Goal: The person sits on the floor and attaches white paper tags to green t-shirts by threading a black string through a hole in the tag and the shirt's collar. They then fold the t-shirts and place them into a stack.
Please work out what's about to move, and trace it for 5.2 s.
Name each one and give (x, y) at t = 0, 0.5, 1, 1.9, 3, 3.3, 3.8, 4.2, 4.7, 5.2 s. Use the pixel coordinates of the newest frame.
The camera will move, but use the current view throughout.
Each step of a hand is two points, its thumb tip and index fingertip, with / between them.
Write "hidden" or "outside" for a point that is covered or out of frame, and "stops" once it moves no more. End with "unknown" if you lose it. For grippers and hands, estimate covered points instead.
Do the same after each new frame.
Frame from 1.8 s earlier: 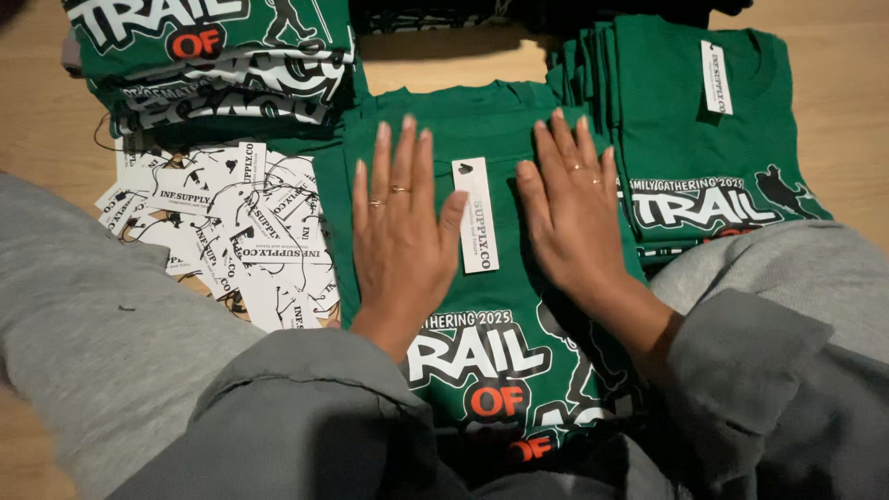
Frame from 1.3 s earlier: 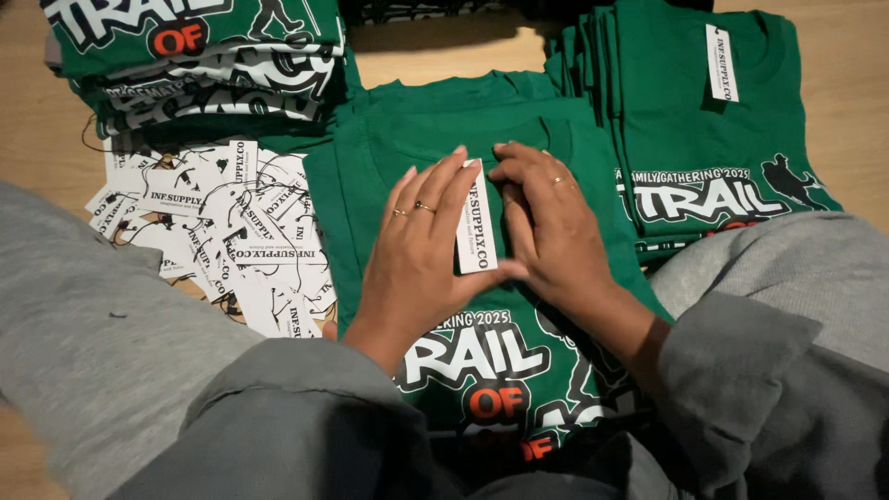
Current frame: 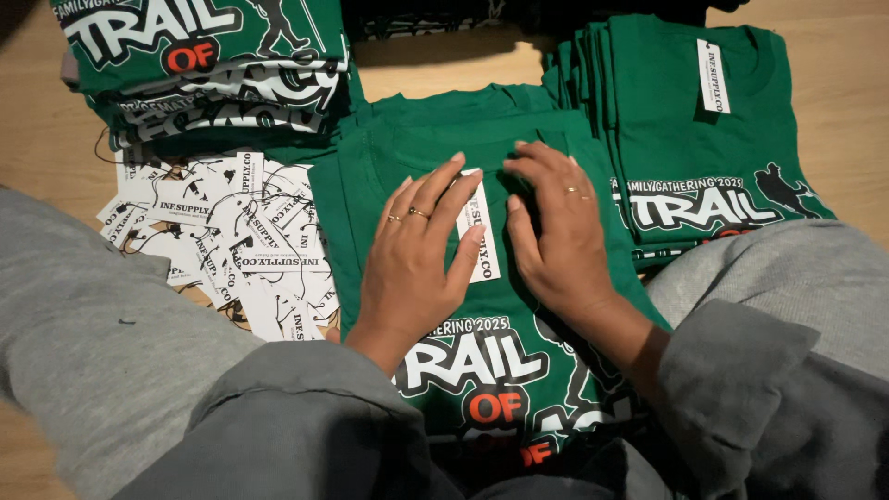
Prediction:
white paper tag with black string: (476, 225) (476, 223) (461, 214) (473, 223) (461, 218) (457, 215) (469, 223) stops
left hand: (480, 228)/(479, 175) (525, 282)/(478, 188) (488, 264)/(470, 184) (479, 227)/(465, 191) (494, 261)/(470, 186) (483, 251)/(465, 174) (476, 226)/(474, 185) (478, 225)/(461, 171) (364, 175)/(323, 149) (366, 158)/(349, 136)
right hand: (515, 197)/(506, 168) (519, 198)/(502, 178) (511, 216)/(479, 204) (524, 189)/(512, 165) (510, 222)/(473, 215) (510, 225)/(467, 206) (519, 221)/(489, 200) (513, 212)/(487, 170) (586, 174)/(603, 138) (579, 161)/(598, 138)

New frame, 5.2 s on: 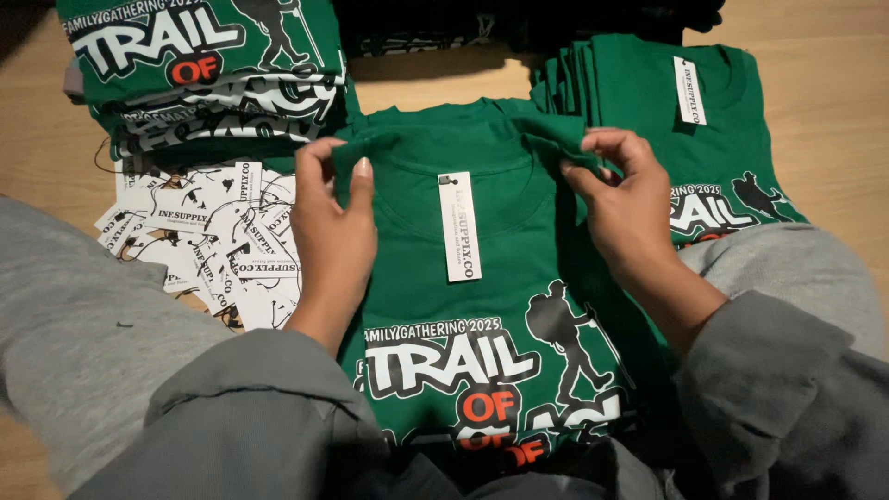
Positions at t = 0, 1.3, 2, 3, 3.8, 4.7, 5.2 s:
green printed t-shirt: (479, 281) (506, 264) (561, 197) (588, 192) (689, 164) stops
white paper tag with black string: (460, 226) (479, 202) (525, 149) (555, 119) (682, 112) stops
left hand: (363, 167)/(347, 145) (389, 194)/(405, 143) (443, 159)/(455, 102) (473, 213)/(422, 149) (457, 239)/(454, 201) (461, 232)/(457, 199) (462, 238)/(457, 216)
right hand: (565, 170)/(582, 148) (615, 167)/(574, 127) (659, 105)/(597, 66) (529, 159)/(542, 118) (467, 248)/(454, 203) (472, 242)/(465, 199) (472, 241)/(460, 204)

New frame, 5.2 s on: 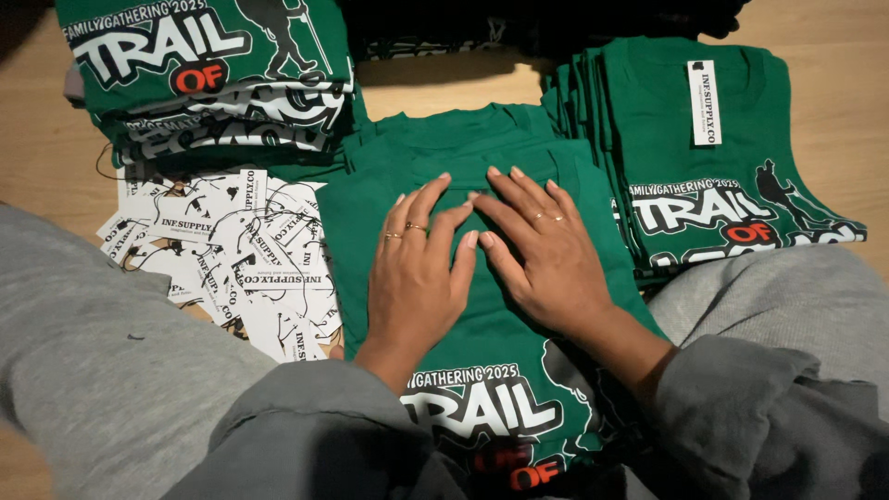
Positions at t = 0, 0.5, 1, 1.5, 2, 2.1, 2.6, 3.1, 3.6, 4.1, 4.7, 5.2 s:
white paper tag with black string: hidden hidden hidden (216, 206) (196, 227) (193, 228) (185, 205) (231, 172) (446, 168) (470, 170) (393, 181) (432, 220)
left hand: (472, 234)/(467, 211) (285, 191)/(282, 170) (230, 235)/(225, 224) (216, 219)/(206, 226) (184, 208)/(185, 217) (181, 215)/(172, 213) (182, 228)/(149, 219) (223, 179)/(218, 172) (463, 194)/(442, 188) (472, 204)/(454, 188) (430, 240)/(402, 194) (477, 193)/(450, 156)
right hand: (482, 237)/(470, 199) (481, 237)/(471, 199) (480, 238)/(470, 200) (481, 237)/(470, 199) (482, 238)/(471, 201) (482, 237)/(471, 198) (483, 238)/(474, 198) (482, 238)/(473, 199) (454, 243)/(456, 234) (456, 241)/(461, 227) (513, 179)/(497, 199) (512, 184)/(502, 199)

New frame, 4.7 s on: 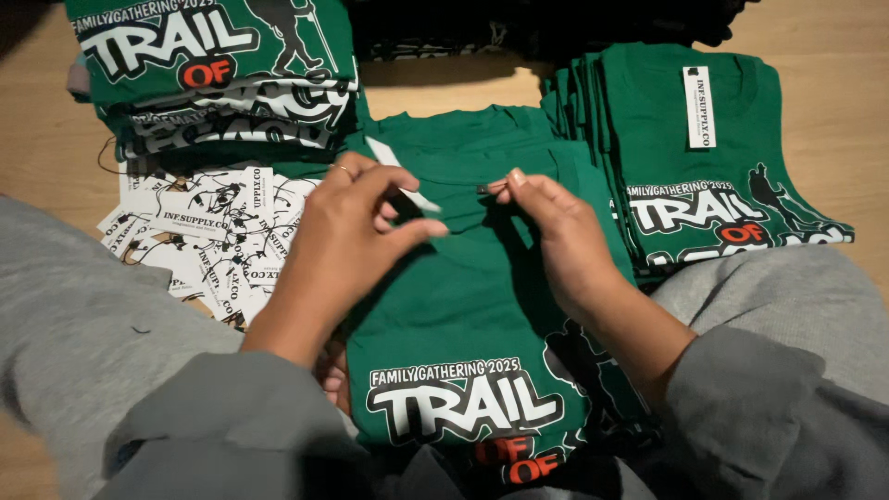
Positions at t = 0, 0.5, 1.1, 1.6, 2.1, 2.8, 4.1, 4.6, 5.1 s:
white paper tag with black string: (400, 176) (437, 216) hidden hidden (379, 262) (372, 267) (362, 273) stops
left hand: (436, 234)/(409, 189) (483, 188)/(457, 153) (527, 218)/(502, 199) (471, 178)/(463, 173) (535, 209)/(530, 194) (471, 161)/(465, 166) (474, 185)/(471, 184) (475, 184)/(470, 183) (467, 177)/(464, 175)
right hand: (517, 176)/(501, 196) (516, 181)/(506, 197) (519, 183)/(512, 217) (526, 174)/(514, 213) (539, 175)/(520, 219) (489, 186)/(486, 171) stops

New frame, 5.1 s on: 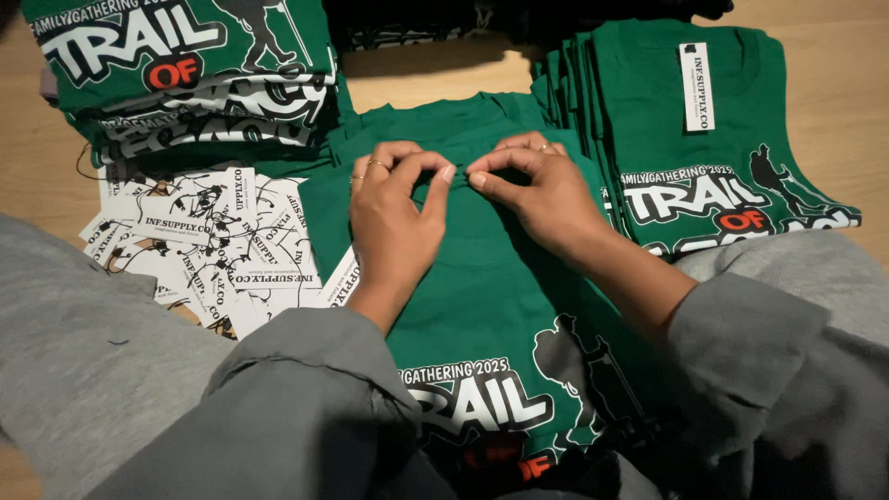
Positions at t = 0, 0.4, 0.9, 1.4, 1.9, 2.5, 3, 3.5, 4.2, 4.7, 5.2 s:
left hand: (447, 173)/(443, 171) (450, 179)/(444, 179) (451, 186)/(447, 188) (449, 185)/(443, 187) (452, 186)/(446, 188) (466, 186)/(459, 184) (456, 186)/(455, 181) (455, 189)/(456, 183) (456, 187)/(455, 183) (464, 188)/(455, 176) (461, 187)/(457, 188)
right hand: (472, 184)/(474, 169) (474, 184)/(478, 170) (475, 184)/(477, 169) (477, 184)/(477, 168) (474, 187)/(478, 170) (479, 186)/(478, 170) (479, 186)/(478, 171) (471, 186)/(476, 168) (475, 182)/(478, 169) (477, 177)/(480, 166) (522, 131)/(517, 125)

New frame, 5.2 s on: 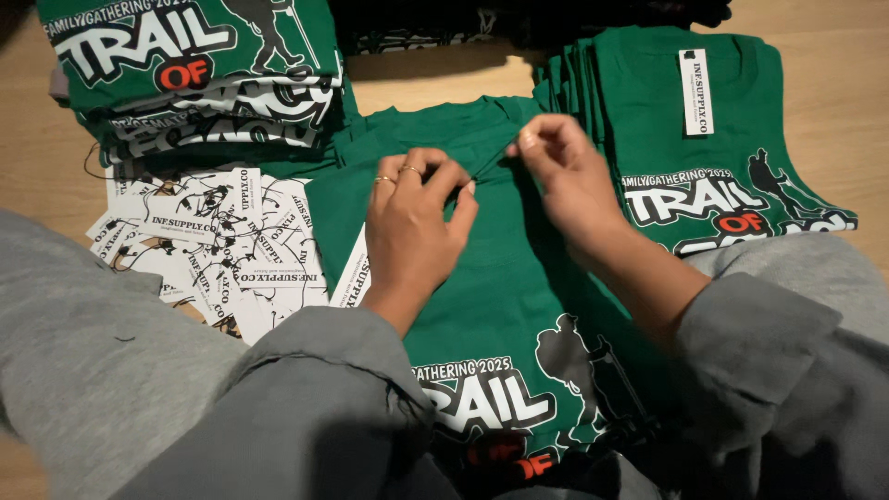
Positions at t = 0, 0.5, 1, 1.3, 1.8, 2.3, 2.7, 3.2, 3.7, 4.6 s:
white paper tag with black string: (354, 272) (364, 253) (460, 233) (462, 235) (462, 217) (468, 227) (465, 199) (467, 199) (466, 201) (461, 205)
left hand: (465, 189)/(462, 190) (459, 188)/(456, 191) (485, 212)/(443, 156) (452, 238)/(469, 189) (483, 235)/(472, 187) (468, 276)/(481, 225) (460, 226)/(475, 203) (463, 233)/(472, 205) stops
right hand: (525, 135)/(520, 129) (625, 115)/(626, 118) (617, 149)/(622, 140) (538, 192)/(538, 182) (524, 206)/(526, 197) (534, 197)/(536, 192) (510, 230)/(483, 224) (475, 253)/(478, 246) (469, 273)/(496, 221) (470, 283)/(521, 205)

